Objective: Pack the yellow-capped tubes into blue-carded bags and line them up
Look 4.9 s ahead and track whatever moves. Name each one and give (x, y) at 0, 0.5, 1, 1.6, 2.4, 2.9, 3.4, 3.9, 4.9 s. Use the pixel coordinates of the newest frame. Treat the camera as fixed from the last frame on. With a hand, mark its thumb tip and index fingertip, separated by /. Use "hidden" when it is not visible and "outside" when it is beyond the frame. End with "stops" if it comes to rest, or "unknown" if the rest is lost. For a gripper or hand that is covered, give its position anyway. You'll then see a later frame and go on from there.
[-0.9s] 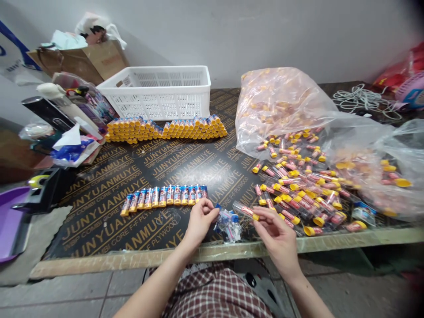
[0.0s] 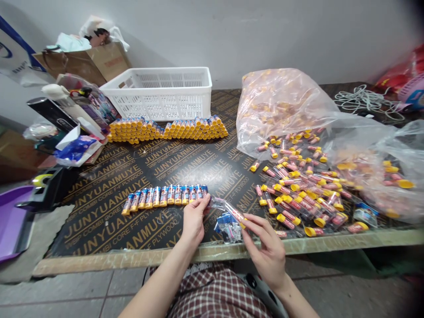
row of packed blue-and-yellow tubes: (164, 196) (164, 196) (164, 196) (160, 197) (178, 190) (174, 192) stops
yellow-capped tube: (235, 214) (232, 230) (231, 231) (220, 196) (215, 188) (218, 186) stops
clear sleeve with blue top: (217, 203) (230, 224) (230, 227) (220, 193) (215, 185) stops
yellow-capped tube: hidden hidden hidden hidden hidden (259, 192) (254, 208) (355, 181) (411, 174)
left hand: (212, 196)/(211, 201) (235, 219)/(231, 217) (234, 225)/(232, 220) (172, 193)/(173, 190) (156, 205)/(156, 191) (211, 213)/(210, 209) (221, 219)/(221, 220) (225, 219)/(219, 222) (225, 213)/(219, 211)
right hand: (246, 232)/(241, 221) (240, 240)/(237, 207) (238, 244)/(230, 208) (223, 207)/(214, 181) (213, 196)/(208, 184) (256, 194)/(256, 186) (257, 208)/(254, 200) (340, 175)/(341, 173) (397, 166)/(398, 166)

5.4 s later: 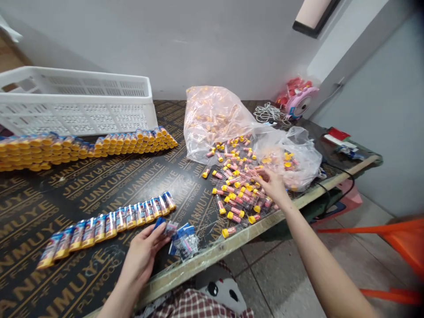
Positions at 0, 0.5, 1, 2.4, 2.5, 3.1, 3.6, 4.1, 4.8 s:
yellow-capped tube: (258, 175) (182, 226) (172, 245) (164, 201) stops
clear sleeve with blue top: (166, 227) (162, 226) (168, 237) (163, 198) stops
yellow-capped tube: hidden (212, 207) (212, 207) (214, 203) (215, 205) (206, 217) (190, 223) (177, 234) (186, 248)
clear sleeve with blue top: hidden hidden hidden hidden hidden (177, 240) (167, 219) (171, 227) (185, 241)
left hand: (169, 225)/(166, 224) (158, 217)/(158, 224) (176, 230)/(175, 224) (170, 191)/(161, 189) (172, 200)/(164, 202) (175, 235)/(171, 239) (165, 218)/(164, 220) (164, 216)/(167, 219) (190, 241)/(191, 235)
right hand: (251, 177)/(251, 174) (195, 236)/(187, 224) (190, 247)/(180, 225) (213, 205)/(215, 192) (213, 206)/(213, 194) (206, 217)/(203, 215) (201, 234)/(195, 222) (195, 242)/(182, 233) (197, 258)/(184, 222)

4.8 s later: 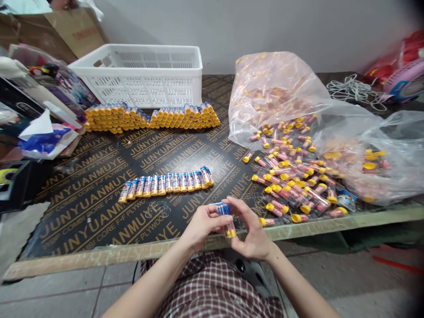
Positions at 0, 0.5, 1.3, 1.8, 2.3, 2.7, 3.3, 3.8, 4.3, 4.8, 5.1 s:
yellow-capped tube: (228, 223) (216, 203) (199, 178) stops
clear sleeve with blue top: (226, 217) (214, 199) (198, 176) stops
yellow-capped tube: (268, 222) (264, 220) (261, 218) (255, 202) (234, 201) (231, 202) (228, 220) (229, 222) (189, 180) stops
clear sleeve with blue top: hidden hidden hidden (217, 213) (211, 195) (211, 195) (226, 214) (227, 215) (188, 176) (191, 178) (191, 178)
yellow-capped tube: hidden hidden hidden hidden hidden hidden hidden hidden (251, 178) (245, 199) (242, 202)
left hand: (234, 219)/(232, 214) (221, 196)/(214, 194) (214, 208)/(211, 208) (215, 208)/(211, 211) (211, 193)/(207, 193) (206, 188)/(206, 195) (232, 215)/(229, 215) (233, 218)/(230, 218) (194, 174)/(186, 169) (214, 207)/(210, 207) (213, 207)/(210, 211)
right hand: (236, 236)/(229, 200) (239, 224)/(241, 190) (258, 219)/(252, 211) (258, 206)/(251, 201) (244, 213)/(241, 203) (241, 217)/(236, 206) (235, 230)/(233, 197) (232, 234)/(231, 198) (256, 180)/(247, 173) (244, 200)/(240, 194) (242, 203)/(238, 199)

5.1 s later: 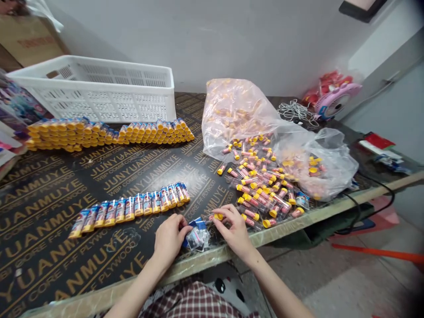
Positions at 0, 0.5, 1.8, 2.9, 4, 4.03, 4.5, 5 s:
yellow-capped tube: (216, 216) (212, 214) (197, 235) (155, 199) stops
clear sleeve with blue top: (193, 231) (194, 228) (193, 228) (153, 193) (157, 199) stops
yellow-capped tube: hidden hidden hidden (245, 218) (219, 219) (218, 219) (214, 220) (209, 221)
clear sleeve with blue top: hidden hidden hidden hidden (195, 233) (195, 233) (195, 228) (184, 218)
left hand: (189, 225)/(186, 230) (189, 223)/(183, 228) (198, 227)/(199, 225) (163, 193)/(152, 186) (189, 226)/(184, 228) (189, 227)/(184, 229) (187, 229)/(187, 230) (179, 213)/(176, 216)
right hand: (216, 218)/(212, 214) (218, 222)/(215, 217) (209, 241)/(204, 214) (241, 215)/(240, 208) (221, 219)/(217, 213) (220, 219)/(216, 214) (218, 222)/(214, 218) (218, 231)/(215, 224)

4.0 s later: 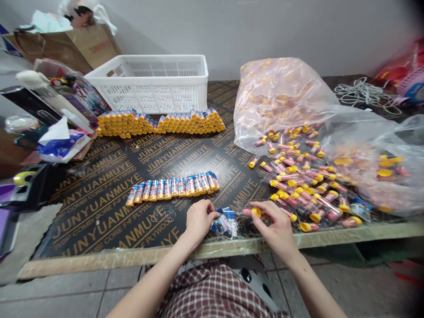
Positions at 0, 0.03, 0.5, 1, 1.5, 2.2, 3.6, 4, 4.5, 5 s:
yellow-capped tube: (250, 212) (250, 212) (245, 212) (241, 212) (228, 218) (231, 232) (183, 186) stops
clear sleeve with blue top: (223, 222) (223, 222) (223, 216) (214, 206) (215, 208) (230, 226) (183, 185) stops
yellow-capped tube: hidden hidden hidden hidden hidden hidden (254, 209) (251, 212) (249, 213) (241, 209)
clear sleeve with blue top: hidden hidden hidden hidden hidden hidden hidden (221, 221) (221, 221) (214, 210)
left hand: (217, 214)/(213, 214) (217, 214)/(213, 215) (217, 215)/(216, 216) (211, 199)/(208, 202) (207, 196)/(208, 203) (236, 225)/(234, 223) (215, 216)/(211, 217) (215, 216)/(214, 221) (215, 219)/(214, 224) (215, 206)/(209, 205)
right hand: (253, 212)/(249, 206) (253, 212)/(248, 207) (251, 215)/(246, 210) (251, 224)/(248, 215) (240, 231)/(231, 220) (239, 246)/(234, 209) (259, 213)/(258, 210) (253, 213)/(249, 210) (250, 215)/(246, 211) (252, 220)/(247, 213)

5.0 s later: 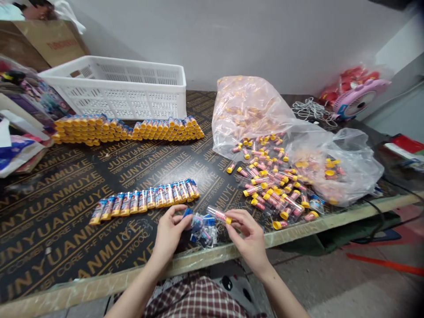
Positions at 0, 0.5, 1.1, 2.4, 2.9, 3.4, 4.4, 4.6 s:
yellow-capped tube: (219, 215) (215, 216) (205, 236) (151, 196) stops
clear sleeve with blue top: (193, 218) (191, 211) (203, 228) (150, 192) (151, 194) stops
yellow-capped tube: hidden hidden hidden (255, 163) (277, 162) (338, 162) hidden hidden
yellow-capped tube: hidden hidden hidden hidden hidden hidden (232, 207) (215, 213)
clear sleeve with blue top: hidden hidden hidden hidden hidden (197, 230) (199, 226) (188, 217)
left hand: (194, 215)/(188, 214) (186, 206)/(185, 212) (207, 224)/(206, 221) (159, 188)/(148, 187) (178, 204)/(174, 205) (198, 227)/(193, 231) (193, 226)/(191, 229) (191, 215)/(185, 215)
right hand: (229, 224)/(224, 218) (225, 231)/(221, 220) (215, 243)/(209, 215) (248, 165)/(256, 168) (277, 162)/(277, 163) (308, 165)/(309, 161) (234, 210)/(229, 205) (223, 221)/(218, 214)

